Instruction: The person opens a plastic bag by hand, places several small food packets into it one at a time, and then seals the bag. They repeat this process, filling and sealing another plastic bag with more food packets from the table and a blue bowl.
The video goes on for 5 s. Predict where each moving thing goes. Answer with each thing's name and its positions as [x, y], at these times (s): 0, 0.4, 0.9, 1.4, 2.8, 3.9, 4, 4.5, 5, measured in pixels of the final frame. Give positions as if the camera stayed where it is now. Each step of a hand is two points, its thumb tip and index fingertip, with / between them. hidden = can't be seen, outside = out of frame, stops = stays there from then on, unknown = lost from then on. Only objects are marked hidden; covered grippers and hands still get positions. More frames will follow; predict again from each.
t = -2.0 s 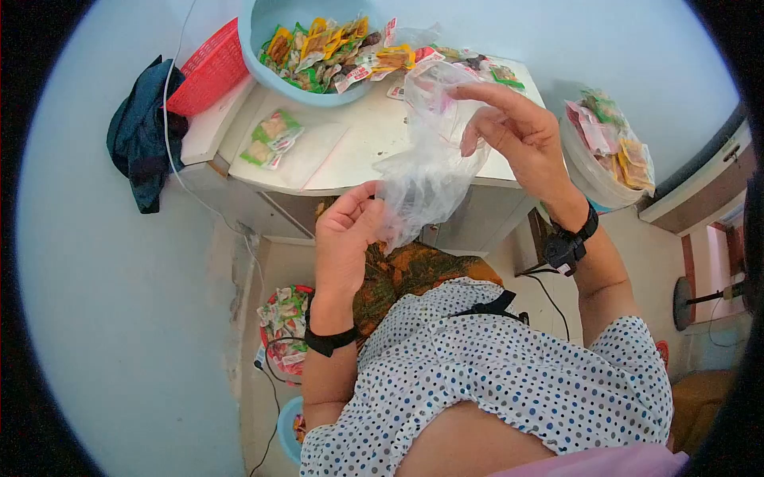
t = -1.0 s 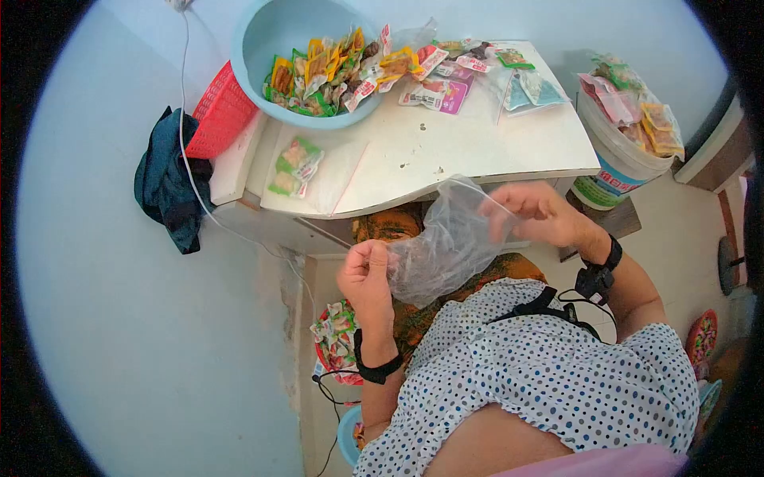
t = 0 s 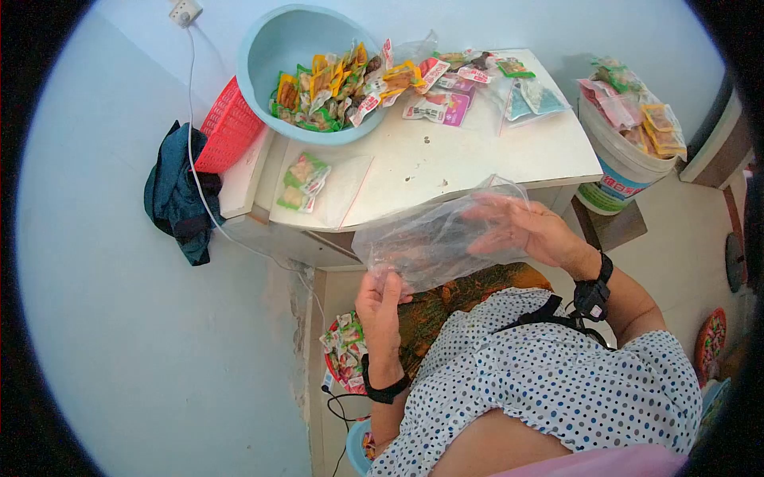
clear plastic zip bag: [439, 238] [448, 237] [450, 243] [446, 275] [447, 255] [433, 270] [438, 270] [418, 256] [358, 243]
left hand: [390, 273]/[395, 267] [382, 276]/[394, 287] [375, 280]/[386, 279] [377, 285]/[386, 283] [402, 305]/[409, 310] [365, 288]/[381, 284] [376, 290]/[389, 288] [349, 275]/[352, 275] [428, 261]/[388, 240]
right hand: [516, 202]/[474, 197] [530, 193]/[484, 189] [527, 196]/[485, 191] [508, 224]/[470, 223] [523, 197]/[481, 191] [503, 227]/[468, 235] [505, 226]/[467, 230] [494, 214]/[461, 214] [414, 250]/[373, 232]

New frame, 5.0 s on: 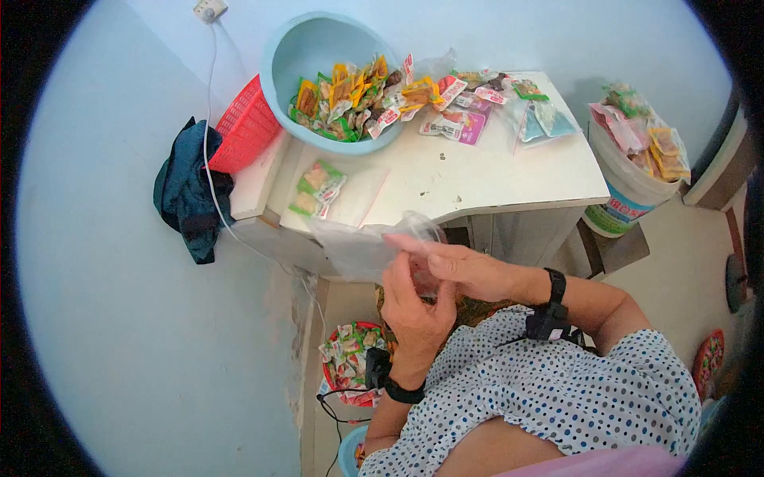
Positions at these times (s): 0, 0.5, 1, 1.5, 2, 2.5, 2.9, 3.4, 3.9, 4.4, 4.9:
clear plastic zip bag: [376, 250] [384, 234] [385, 227] [383, 206] [380, 194] [389, 178] [392, 174] [392, 179] [392, 180] [392, 184] [397, 187]
yellow snack packet: [419, 93] [419, 93] [419, 93] [419, 93] [419, 93] [419, 93] [414, 97] [412, 97] [411, 96] [443, 79] [458, 148]
left hand: [441, 272]/[405, 250] [413, 274]/[399, 256] [414, 264]/[406, 253] [414, 213]/[414, 205] [416, 182]/[414, 178] [436, 168]/[436, 165] [437, 162]/[435, 158] [437, 165]/[434, 162] [436, 168]/[433, 166] [435, 167]/[431, 165] [430, 171]/[426, 170]
right hand: [432, 260]/[390, 241] [427, 273]/[395, 252] [425, 275]/[398, 246] [419, 213]/[387, 201] [433, 105]/[426, 107] [438, 101]/[440, 101] [430, 97]/[436, 97] [429, 110]/[438, 99] [424, 107]/[427, 101] [449, 65]/[443, 54] [457, 143]/[447, 114]

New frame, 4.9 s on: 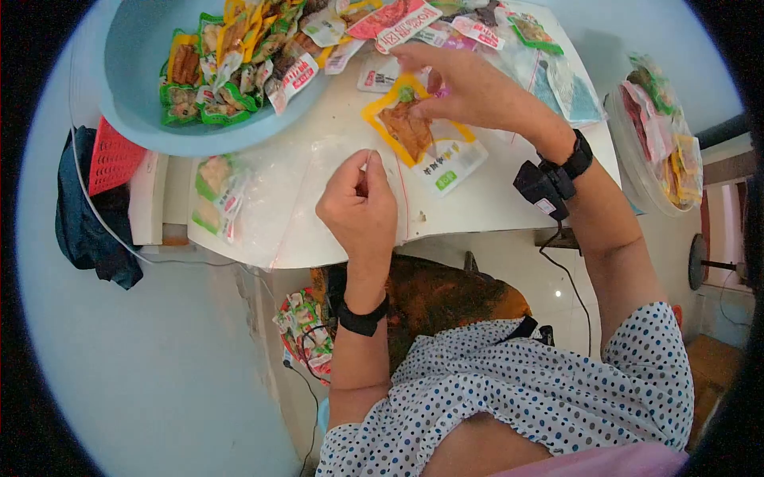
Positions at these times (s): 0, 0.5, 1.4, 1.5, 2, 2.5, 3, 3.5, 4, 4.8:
clear plastic zip bag: [325, 191] [322, 195] [320, 198] [319, 196] [317, 192] [304, 190] [303, 205] [309, 188] stops
yellow snack packet: [424, 134] [417, 144] [426, 133] [428, 137] [437, 104] [390, 160] [321, 197] stops
left hand: [373, 157]/[367, 152] [374, 159]/[366, 155] [365, 158]/[358, 153] [363, 156]/[356, 152] [364, 152]/[354, 146] [359, 152]/[352, 145] [370, 156]/[362, 149] [369, 153]/[363, 147] stops
right hand: [416, 107]/[399, 56] [435, 142]/[451, 114] [439, 110]/[429, 93] [443, 118]/[432, 100] [450, 72]/[445, 72] [397, 134]/[388, 131] [373, 192]/[336, 163] [384, 186]/[368, 174] [405, 42]/[397, 41] [365, 9]/[382, 3]

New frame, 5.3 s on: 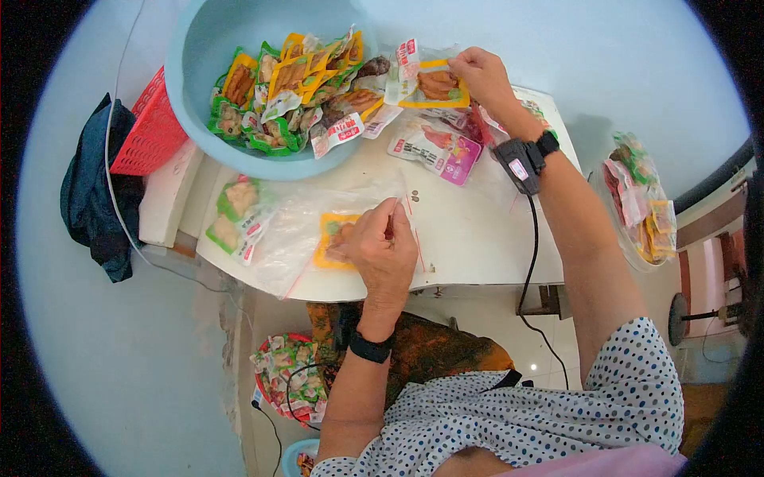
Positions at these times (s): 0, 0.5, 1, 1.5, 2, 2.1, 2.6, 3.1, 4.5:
clear plastic zip bag: [343, 233] [348, 230] [349, 234] [343, 235] [346, 234] [346, 233] [346, 234] [342, 233] [350, 248]
yellow snack packet: [427, 85] [481, 185] [457, 220] [453, 213] [458, 223] [444, 226] [402, 218] [356, 219] [380, 226]
left hand: [398, 208]/[395, 203] [393, 206]/[388, 198] [399, 207]/[392, 199] [405, 211]/[402, 202] [410, 212]/[406, 202] [410, 213]/[406, 203] [410, 214]/[408, 198] [412, 216]/[408, 201] [423, 273]/[401, 243]
right hand: [450, 61]/[455, 69] [473, 138]/[468, 136] [464, 199]/[495, 189] [470, 218]/[480, 211] [479, 199]/[477, 197] [466, 200]/[464, 199] [424, 189]/[418, 185] [403, 210]/[386, 208] [404, 215]/[397, 211]

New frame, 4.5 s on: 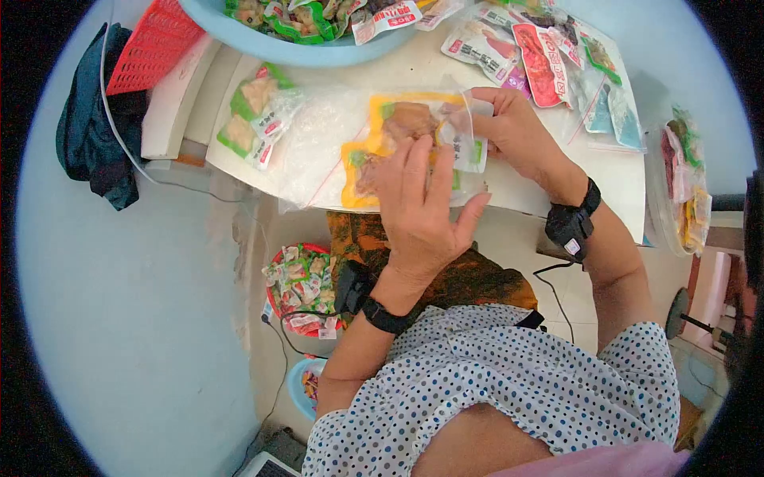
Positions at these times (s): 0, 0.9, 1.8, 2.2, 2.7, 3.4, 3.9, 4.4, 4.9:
clear plastic zip bag: [384, 149] [383, 168] [389, 164] [392, 167] [397, 172] [382, 171] [382, 165] [398, 164] [399, 163]
yellow snack packet: [384, 176] [386, 199] [392, 199] [391, 198] [393, 204] [383, 191] [380, 187] [361, 187] [360, 184]
yellow snack packet: [425, 126] [392, 149] [366, 153] [371, 156] [371, 170] [371, 170] [371, 170] [358, 149] [362, 135]
left hand: [469, 188]/[449, 150] [477, 186]/[480, 172] [484, 185]/[490, 177] [483, 200]/[491, 189] [469, 233]/[470, 228] [472, 230]/[466, 224] [474, 216]/[465, 203] [500, 235]/[508, 221] [487, 231]/[487, 222]
right hand: [453, 119]/[443, 115] [450, 123]/[428, 106] [429, 113]/[423, 116] [453, 132]/[447, 122] [482, 195]/[485, 182] [454, 201]/[428, 187] [442, 202]/[412, 179] [405, 202]/[392, 184] [412, 172]/[376, 154]

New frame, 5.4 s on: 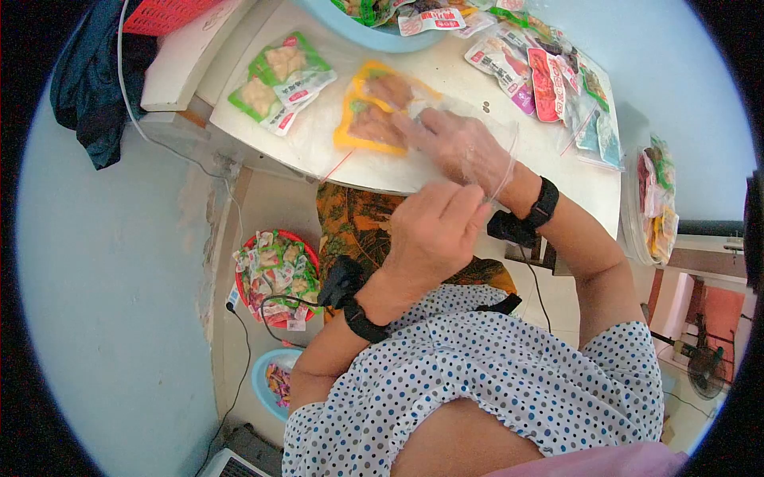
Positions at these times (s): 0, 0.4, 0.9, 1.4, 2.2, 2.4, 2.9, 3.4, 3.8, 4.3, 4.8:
clear plastic zip bag: [418, 131] [424, 134] [422, 135] [421, 133] [424, 131] [425, 131] [443, 118] [433, 126] [438, 125] [435, 127] [412, 123]
yellow snack packet: hidden hidden hidden hidden outside outside outside outside outside outside [546, 148]
left hand: [477, 206]/[476, 193] [421, 173]/[416, 156] [428, 168]/[420, 138] [436, 161]/[418, 124] [433, 165]/[417, 135] [436, 163]/[419, 133] [472, 188]/[453, 146] [501, 211]/[493, 168] [487, 198]/[495, 178] [487, 187]/[487, 178] [458, 174]/[458, 167]
right hand: [425, 149]/[392, 117] [425, 149]/[402, 112] [420, 154]/[404, 123] [424, 160]/[419, 134] [422, 165]/[423, 117] [422, 166]/[415, 121] [516, 158]/[518, 155] outside outside outside [595, 142]/[583, 133]

